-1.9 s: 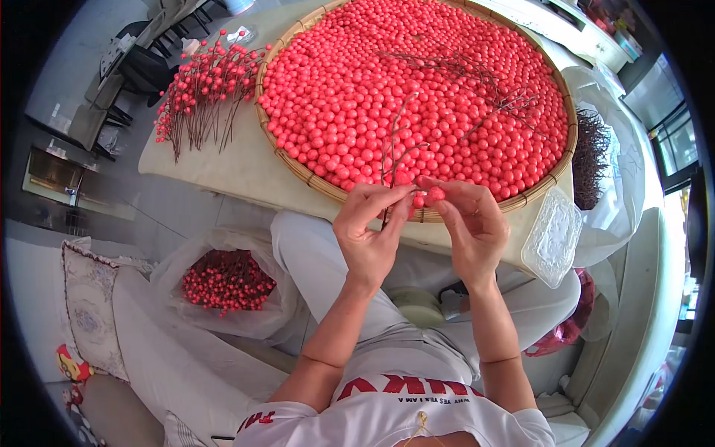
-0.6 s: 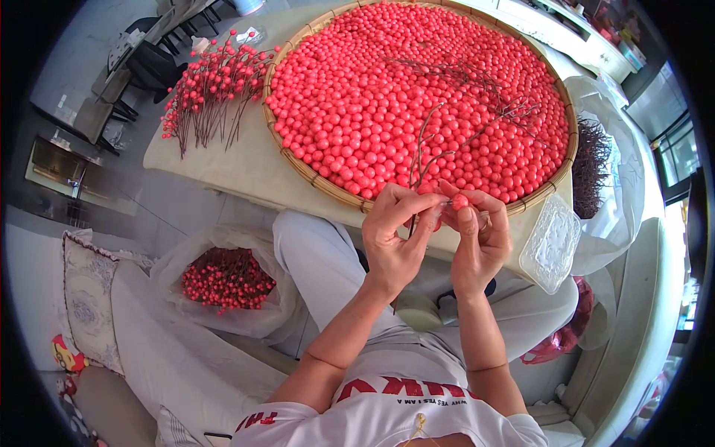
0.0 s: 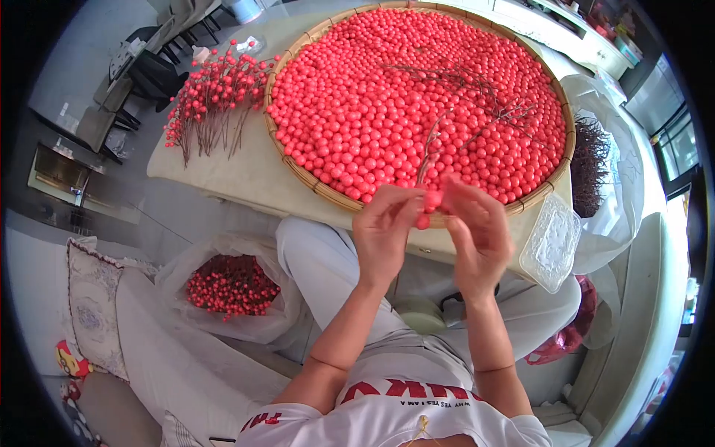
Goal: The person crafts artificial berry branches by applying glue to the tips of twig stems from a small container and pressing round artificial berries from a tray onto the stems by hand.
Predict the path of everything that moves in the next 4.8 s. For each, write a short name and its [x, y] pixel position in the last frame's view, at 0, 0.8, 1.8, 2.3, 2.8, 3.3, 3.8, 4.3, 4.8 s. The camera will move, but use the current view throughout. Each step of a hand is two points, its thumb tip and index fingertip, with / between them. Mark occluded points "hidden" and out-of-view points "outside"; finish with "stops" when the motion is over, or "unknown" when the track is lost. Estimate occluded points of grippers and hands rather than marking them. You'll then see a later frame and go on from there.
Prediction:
brown twig stem with red berries: [420, 192] [386, 206] [362, 223] [372, 223] [372, 222] [398, 222] [400, 222] [357, 220] [362, 221]
round red berry: [432, 200] [382, 201] [362, 235] [374, 237] [373, 239] [406, 243] [404, 244] [355, 235] [353, 231]
round red berry: hidden hidden hidden [405, 209] [426, 195] [408, 218] [407, 215] [366, 215] [369, 216]
left hand: [422, 204]/[422, 196] [377, 196]/[382, 178] [364, 218]/[370, 198] [379, 215]/[379, 197] [379, 214]/[383, 205] [389, 216]/[392, 198] [391, 218]/[393, 203] [362, 212]/[365, 200] [367, 216]/[374, 201]
right hand: [453, 212]/[461, 194] [412, 275]/[410, 275] [432, 187]/[432, 180] [414, 220]/[417, 204] [428, 215]/[430, 188] [416, 231]/[414, 211] [417, 228]/[414, 210] [426, 193]/[427, 194] [412, 217]/[409, 196]

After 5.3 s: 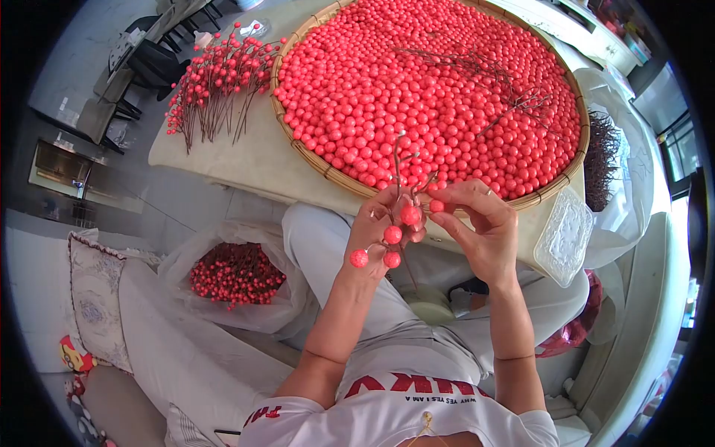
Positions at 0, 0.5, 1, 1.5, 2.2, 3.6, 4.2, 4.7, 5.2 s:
brown twig stem with red berries: [399, 212] [405, 212] [411, 211] [393, 204] [413, 217] [385, 215] [400, 222] [409, 227] [405, 236]
round red berry: [392, 235] [399, 232] [405, 234] [392, 224] [411, 237] [388, 238] [402, 241] [412, 250] [409, 256]
round red berry: [410, 215] [416, 213] [422, 214] [406, 204] [418, 215] [395, 219] [411, 223] [421, 232] [417, 238]
round red berry: [437, 206] [435, 209] [441, 210] [422, 194] hidden [415, 206] [425, 209] [429, 214] [433, 219]
round red berry: hidden hidden hidden [446, 193] [453, 193] [394, 193] [414, 196] [428, 207] [418, 196]
round red berry: hidden hidden hidden hidden hidden hidden [433, 169] [413, 166] [468, 186]
left hand: [405, 206]/[409, 195] [411, 203]/[419, 196] [416, 206]/[423, 191] [399, 211]/[404, 174] [411, 197]/[416, 187] [393, 210]/[397, 189] [402, 196]/[416, 197] [413, 204]/[430, 210] [408, 204]/[423, 212]
right hand: [436, 219]/[433, 196] [435, 219]/[433, 200] [440, 218]/[438, 198] [459, 186]/[456, 180] [458, 203]/[461, 192] [450, 165]/[449, 156] [441, 183]/[440, 166] [427, 182]/[424, 159] [472, 195]/[469, 173]

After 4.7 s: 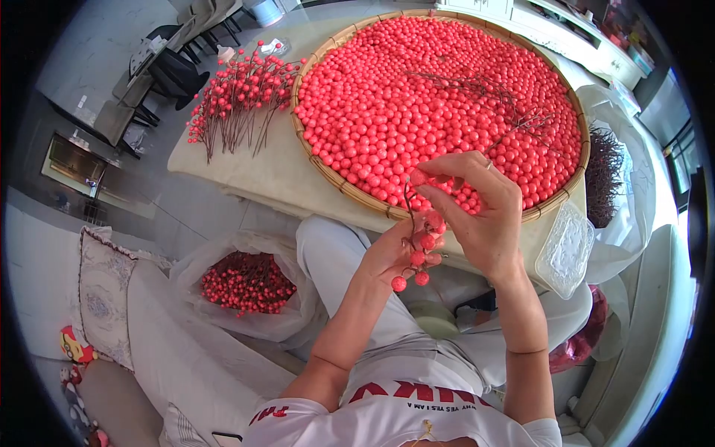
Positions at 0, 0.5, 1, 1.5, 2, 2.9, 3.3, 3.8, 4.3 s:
brown twig stem with red berries: [416, 237] [411, 244] [436, 251] [437, 253] [443, 251] [430, 206] [424, 219] [408, 222] [424, 226]
round red berry: [418, 258] [415, 262] hidden hidden hidden [436, 221] [427, 231] [403, 233] [422, 245]
round red berry: [427, 241] [422, 246] hidden hidden hidden hidden hidden [416, 221] [433, 234]
round red berry: [433, 219] [424, 208] hidden hidden hidden hidden hidden hidden hidden
round red berry: [418, 178] [467, 197] [470, 214] [471, 221] [471, 229] hidden hidden hidden hidden
left hand: [419, 216]/[435, 222] [415, 215]/[428, 223] [444, 231]/[444, 228] [449, 237]/[449, 231] [454, 237]/[454, 231] [407, 199]/[415, 184] [406, 210]/[411, 195] [390, 200]/[397, 195] [411, 215]/[417, 206]
right hand: [430, 192]/[427, 172] [470, 204]/[468, 186] [470, 223]/[465, 205] [473, 230]/[472, 212] [471, 239]/[472, 220] [439, 251]/[432, 246] [437, 260]/[432, 264] [461, 178]/[460, 166] [479, 191]/[480, 176]

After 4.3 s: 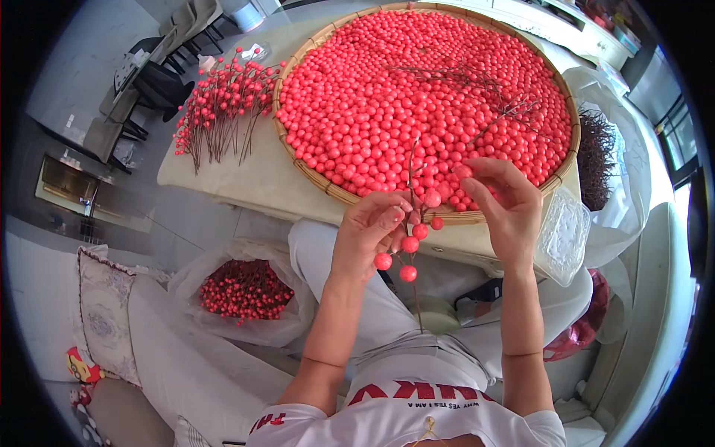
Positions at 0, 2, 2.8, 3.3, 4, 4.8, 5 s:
brown twig stem with red berries: [411, 223] [454, 236] [482, 251] [480, 255] [484, 249] [450, 229] [457, 230]
round red berry: [410, 244] [454, 255] hidden hidden hidden hidden hidden
round red berry: [420, 231] [461, 242] hidden hidden hidden hidden hidden
round red berry: [464, 173] [551, 237] [521, 246] [518, 250] [514, 250] [480, 228] [486, 232]
round red berry: hidden hidden hidden hidden hidden [485, 197] [488, 212]
left hand: [397, 213]/[402, 204] [450, 234]/[451, 227] [489, 254]/[495, 244] [489, 261]/[496, 251] [494, 254]/[501, 246] [449, 230]/[445, 218] [453, 229]/[450, 218]
right hand: [464, 184]/[465, 168] [553, 242]/[555, 236] [522, 253]/[526, 238] [519, 259]/[524, 241] [512, 259]/[517, 248] [489, 204]/[493, 200] [493, 218]/[494, 211]

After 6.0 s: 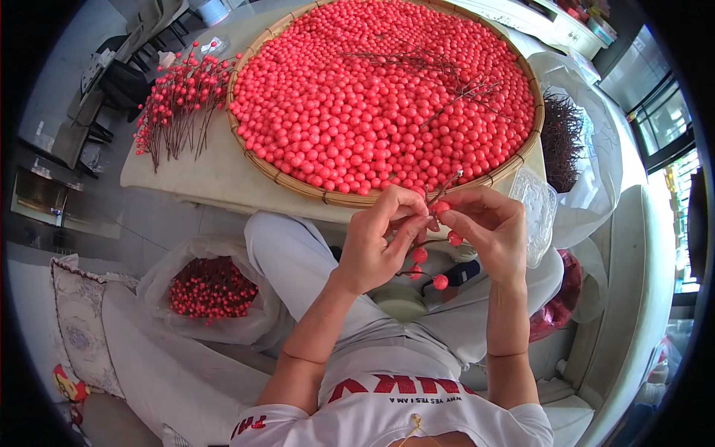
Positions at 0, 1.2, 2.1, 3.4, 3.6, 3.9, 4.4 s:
brown twig stem with red berries: [420, 223] [380, 225] [401, 239] [385, 225] [388, 231] [390, 236] [398, 242]
round red berry: hidden [382, 250] [398, 264] hidden hidden hidden hidden
round red berry: [442, 209] [362, 199] [402, 223] hidden hidden hidden hidden
round red berry: hidden [428, 152] [419, 197] [427, 165] [431, 192] [440, 204] [447, 214]
left hand: [420, 221]/[420, 212] [360, 191]/[367, 193] [400, 211]/[404, 215] [394, 199]/[397, 191] [405, 210]/[408, 201] [411, 220]/[420, 210] [420, 225]/[432, 214]
right hand: [444, 217]/[444, 202] [434, 161]/[434, 154] [424, 205]/[423, 192] [433, 175]/[434, 163] [433, 205]/[435, 185] [441, 218]/[442, 194] [445, 228]/[448, 208]

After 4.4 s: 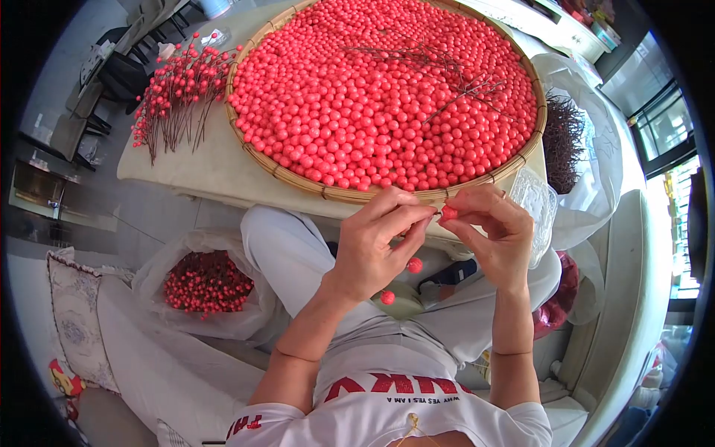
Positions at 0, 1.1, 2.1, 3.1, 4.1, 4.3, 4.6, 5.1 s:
brown twig stem with red berries: [399, 240] [327, 210] [131, 100] hidden hidden hidden hidden hidden
round red berry: [449, 212] [291, 142] hidden hidden hidden hidden hidden hidden
bare brown twig stems: [469, 92] [469, 92] [469, 92] [469, 92] [471, 88] [491, 56] [462, 45] [457, 57]
left hand: [421, 223]/[434, 212] [280, 159]/[294, 142] [145, 117]/[144, 115] [291, 57]/[295, 50] [445, 87]/[448, 83] [456, 56]/[457, 53] [428, 49]/[430, 46] [423, 72]/[430, 66]
right hand: [447, 226]/[451, 206] [366, 271]/[363, 266] [303, 234]/[297, 231] unknown

